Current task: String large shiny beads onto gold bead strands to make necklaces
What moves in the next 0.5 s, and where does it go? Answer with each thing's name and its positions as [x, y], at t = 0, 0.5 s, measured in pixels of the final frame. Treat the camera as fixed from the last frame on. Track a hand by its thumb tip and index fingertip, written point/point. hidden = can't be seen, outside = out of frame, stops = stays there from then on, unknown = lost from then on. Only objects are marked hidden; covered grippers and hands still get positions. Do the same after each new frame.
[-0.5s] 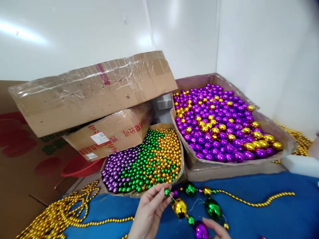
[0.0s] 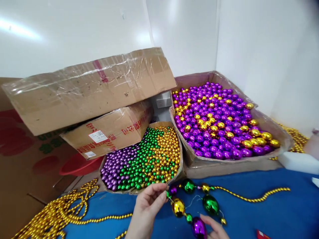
small green bead: [167, 194] [187, 219]
left hand: [167, 193]/[167, 187] [185, 209]/[185, 218]

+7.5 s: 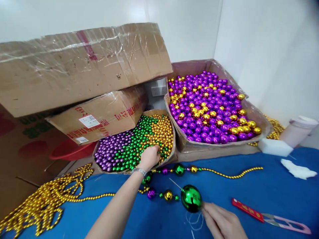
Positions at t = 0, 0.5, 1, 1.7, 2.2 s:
large shiny green bead: hidden [191, 193] [191, 193] [199, 201] [213, 205]
left hand: [163, 152]/[162, 150] [166, 167]/[169, 166] [178, 179]/[177, 176] [187, 176]/[190, 175] [221, 220]/[221, 210]

